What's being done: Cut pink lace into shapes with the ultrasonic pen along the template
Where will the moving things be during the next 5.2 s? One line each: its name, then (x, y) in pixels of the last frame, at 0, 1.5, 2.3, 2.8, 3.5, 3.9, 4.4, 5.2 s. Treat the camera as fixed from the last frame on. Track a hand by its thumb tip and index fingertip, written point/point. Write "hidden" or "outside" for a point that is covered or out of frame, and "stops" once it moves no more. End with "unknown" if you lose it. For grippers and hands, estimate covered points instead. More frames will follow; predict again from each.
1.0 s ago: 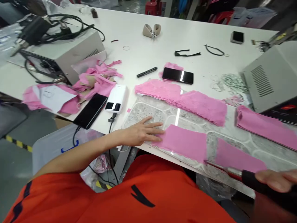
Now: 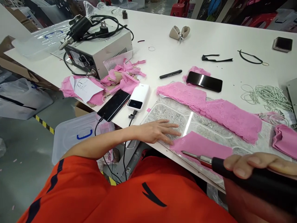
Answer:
black ultrasonic cutting pen: (253, 180) (286, 172) outside outside outside outside outside outside
left hand: (157, 135)/(172, 148) (161, 136)/(173, 144) (178, 145)/(184, 145) (175, 143)/(185, 144) (188, 144)/(198, 148) (211, 156)/(220, 154) (212, 158)/(221, 155) (208, 161)/(218, 158)
right hand: outside/(263, 167) (291, 170)/(267, 148) (272, 140)/(271, 136) outside outside outside outside outside

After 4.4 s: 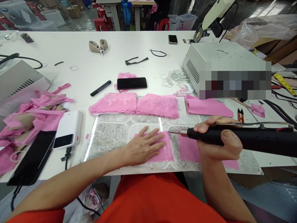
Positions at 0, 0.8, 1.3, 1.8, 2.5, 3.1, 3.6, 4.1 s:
black ultrasonic cutting pen: (241, 138) (246, 146) (245, 159) (241, 157) (232, 148) (215, 136) (207, 135) (189, 133)
left hand: (158, 152)/(164, 144) (155, 158)/(162, 149) (153, 165)/(160, 154) (153, 166)/(159, 154) (139, 158)/(147, 149) (129, 157)/(137, 147) (130, 158)/(137, 149) (130, 161)/(137, 150)
right hand: (221, 133)/(217, 125) (233, 142)/(227, 133) (243, 158)/(231, 144) (238, 154)/(229, 145) (223, 144)/(218, 137) (204, 132)/(202, 128) (198, 132)/(197, 128) (180, 130)/(177, 125)

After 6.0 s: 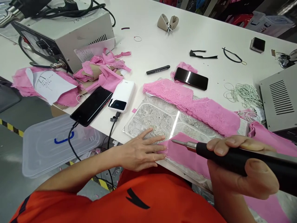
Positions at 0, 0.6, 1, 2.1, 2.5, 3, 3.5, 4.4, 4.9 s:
black ultrasonic cutting pen: (248, 164) (238, 163) (230, 165) outside outside outside outside outside outside
left hand: (157, 164)/(165, 157) (155, 169)/(163, 161) (154, 170)/(161, 162) (209, 168)/(215, 167) (219, 171)/(226, 168) (224, 173)/(228, 167) (222, 173)/(229, 167) (220, 169)/(233, 168) (220, 169)/(233, 168)
right hand: (247, 160)/(243, 149) (240, 161)/(234, 151) (231, 163)/(224, 151) outside outside outside outside outside outside

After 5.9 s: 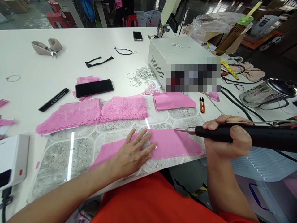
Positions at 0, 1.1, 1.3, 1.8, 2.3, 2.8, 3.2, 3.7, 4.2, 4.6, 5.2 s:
black ultrasonic cutting pen: (246, 134) (218, 129) (215, 130) (206, 131) (209, 139) (210, 142) (222, 141) (269, 150) (256, 144) (263, 145) (267, 153)
left hand: (149, 154)/(155, 145) (150, 155)/(154, 145) (139, 144)/(149, 137) (137, 141)/(149, 135) (137, 143)/(151, 137) (137, 143)/(151, 139) (136, 143)/(150, 138) (148, 149)/(158, 144) (157, 152)/(163, 145) (156, 153)/(162, 145) (154, 154)/(162, 146)
right hand: (230, 130)/(228, 127) (208, 128)/(207, 123) (207, 131)/(205, 125) (188, 131)/(187, 126) (193, 139)/(190, 133) (194, 144)/(190, 136) (207, 140)/(202, 133) (264, 144)/(259, 138) (252, 136)/(249, 131) (258, 135)/(254, 131) (266, 142)/(263, 137)

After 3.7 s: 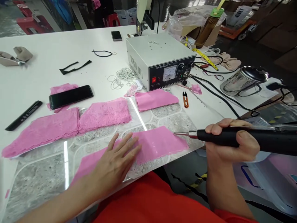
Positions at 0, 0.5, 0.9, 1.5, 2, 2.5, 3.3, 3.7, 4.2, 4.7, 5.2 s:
black ultrasonic cutting pen: (246, 138) (234, 134) (239, 134) (243, 141) (257, 150) (255, 149) (255, 148) (256, 145) (202, 130) stops
pink lace panel: (158, 142) (158, 142) (158, 142) (158, 142) (158, 142) (158, 142) (158, 142) (158, 142) (158, 142) (125, 155) (111, 174)
left hand: (131, 156)/(142, 148) (141, 157)/(148, 148) (140, 158)/(147, 148) (138, 160)/(147, 150) (137, 162)/(148, 152) (138, 163)/(148, 152) (139, 164)/(149, 154) (163, 163)/(164, 155) (188, 146)/(188, 148) (83, 160)/(87, 165) (70, 186)/(75, 186)
right hand: (236, 135)/(231, 129) (224, 129)/(222, 124) (229, 128)/(225, 124) (236, 134)/(234, 129) (260, 145)/(255, 135) (255, 142)/(252, 136) (258, 143)/(252, 137) (264, 143)/(260, 136) unknown

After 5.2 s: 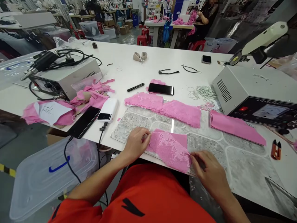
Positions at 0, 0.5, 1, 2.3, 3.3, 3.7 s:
pink lace panel: (170, 149) (168, 144) (166, 143) (178, 109) (184, 109) (181, 110)
left hand: (148, 134)/(149, 137) (141, 141)/(142, 144) (141, 146)/(144, 142) (164, 114)/(165, 112) (169, 105)/(173, 107) (137, 128)/(136, 132)
right hand: (192, 156)/(192, 156) (189, 137)/(188, 137) (186, 159)/(182, 157) (181, 119)/(181, 117) (191, 114)/(187, 114) (167, 141)/(160, 140)

